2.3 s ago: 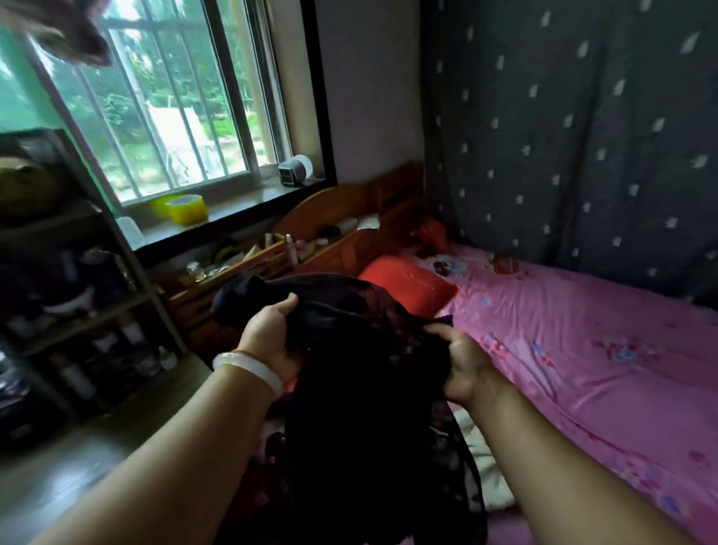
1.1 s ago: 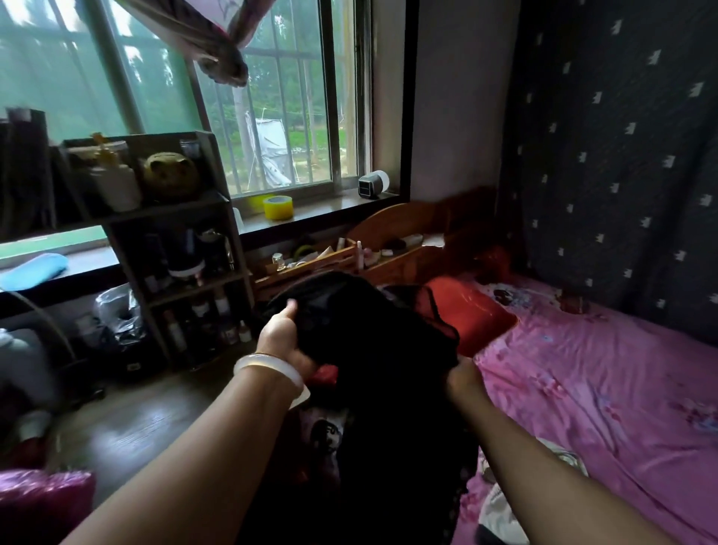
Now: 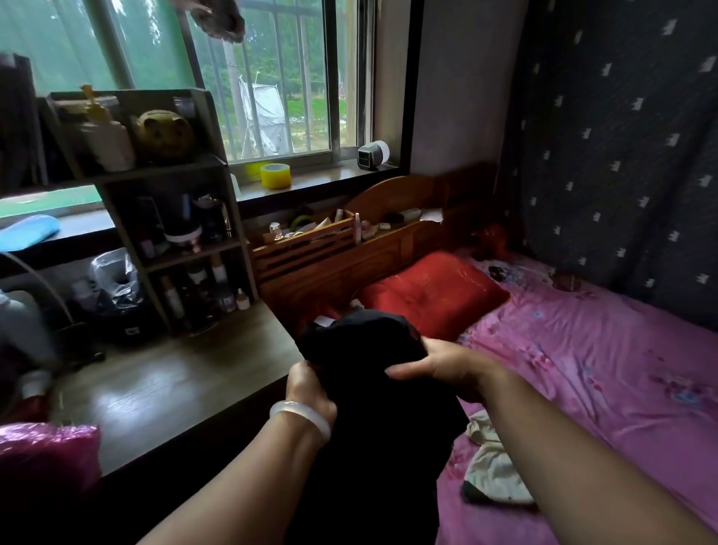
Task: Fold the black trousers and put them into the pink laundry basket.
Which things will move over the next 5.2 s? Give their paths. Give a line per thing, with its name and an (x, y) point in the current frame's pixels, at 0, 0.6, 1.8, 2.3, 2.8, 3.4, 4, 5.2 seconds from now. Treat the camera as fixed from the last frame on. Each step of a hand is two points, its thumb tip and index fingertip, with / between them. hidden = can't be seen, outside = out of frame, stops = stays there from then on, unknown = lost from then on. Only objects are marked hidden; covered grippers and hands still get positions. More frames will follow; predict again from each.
black trousers: (376, 427) (424, 463) (396, 427) (385, 411) (360, 409) (367, 424) (355, 455) hidden
left hand: (324, 358)/(334, 352) (406, 442)/(402, 353) (352, 396)/(354, 395) (341, 309)/(339, 318) (372, 328)/(348, 294) (339, 334)/(351, 347) (356, 355)/(358, 361) unknown
right hand: (387, 372)/(380, 353) (407, 348)/(396, 366) (403, 299)/(411, 289) (405, 300)/(412, 300) (382, 313)/(383, 284) (371, 341)/(362, 343) (345, 416)/(326, 355) unknown

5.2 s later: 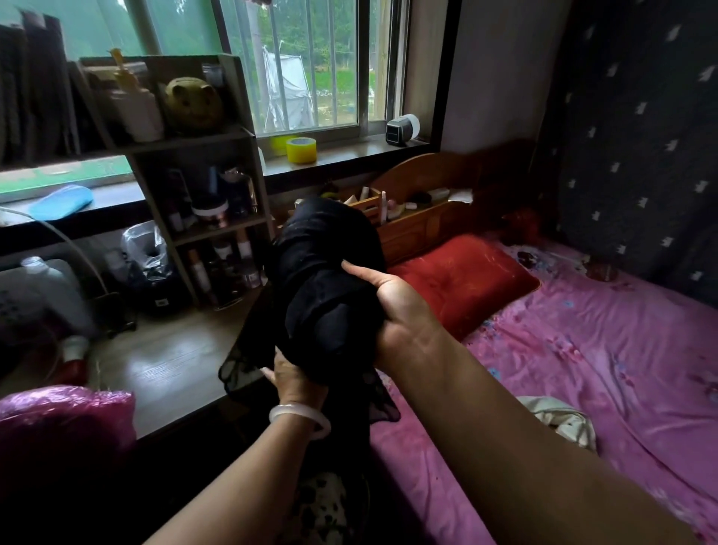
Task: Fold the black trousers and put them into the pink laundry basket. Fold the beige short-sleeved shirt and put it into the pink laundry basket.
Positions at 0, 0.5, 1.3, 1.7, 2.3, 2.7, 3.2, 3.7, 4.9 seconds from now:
black trousers: hidden hidden (330, 376) (297, 464) (309, 524) (309, 524) hidden hidden hidden
beige shirt with green trim: (559, 421) (559, 421) (559, 421) (559, 421) (559, 421) (559, 421) (559, 421) (492, 391) (396, 369)

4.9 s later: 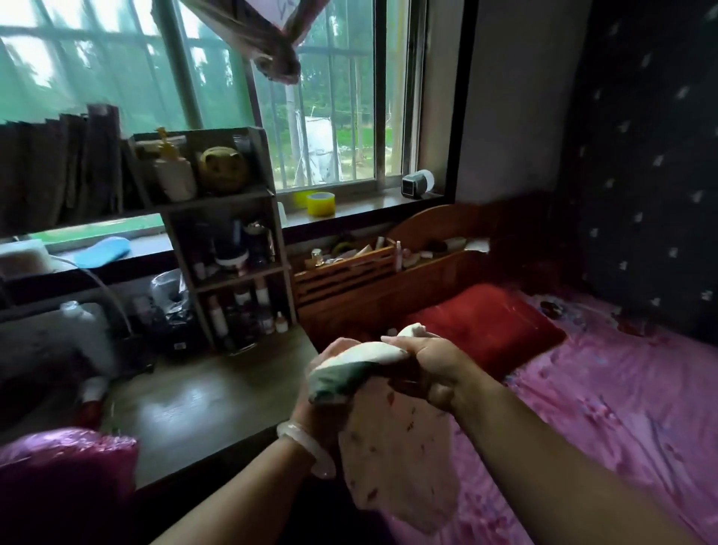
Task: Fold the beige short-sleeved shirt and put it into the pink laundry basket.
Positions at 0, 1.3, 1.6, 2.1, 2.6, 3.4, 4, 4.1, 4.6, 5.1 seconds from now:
beige shirt with green trim: (393, 433) (350, 430) (343, 433) (381, 437) (373, 408) (355, 463) (338, 508) (336, 501) (319, 435) (325, 536)
left hand: (368, 352)/(372, 354) (275, 342)/(286, 351) (302, 423)/(313, 414) (369, 487)/(355, 448) (375, 441)/(380, 420) (298, 462)/(270, 417) (269, 491)/(273, 444) (259, 465)/(255, 457) (269, 484)/(289, 450) (272, 452)/(287, 467)
right hand: (378, 338)/(387, 340) (381, 368)/(378, 367) (383, 309)/(360, 329) (375, 310)/(370, 309) (413, 300)/(378, 320) (387, 424)/(380, 397) (409, 437)/(380, 417) (408, 424)/(394, 421) (383, 362)/(376, 358) (376, 459)/(371, 456)

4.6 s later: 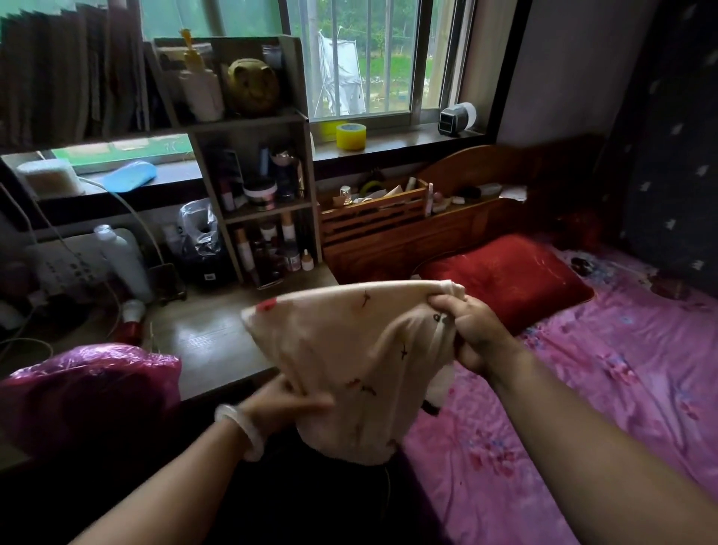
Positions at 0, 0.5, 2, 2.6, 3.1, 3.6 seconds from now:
beige shirt with green trim: (359, 365) (359, 452) (305, 447) (316, 466) (319, 498) (318, 509)
left hand: (320, 403)/(332, 376) (312, 377)/(325, 391) (258, 410)/(248, 418) (295, 453)/(293, 441) (322, 499)/(310, 482) (325, 497)/(317, 476)
right hand: (428, 300)/(421, 296) (409, 391)/(403, 388) (356, 411)/(363, 418) (336, 449)/(347, 430) (324, 486)/(327, 465) (324, 497)/(328, 475)

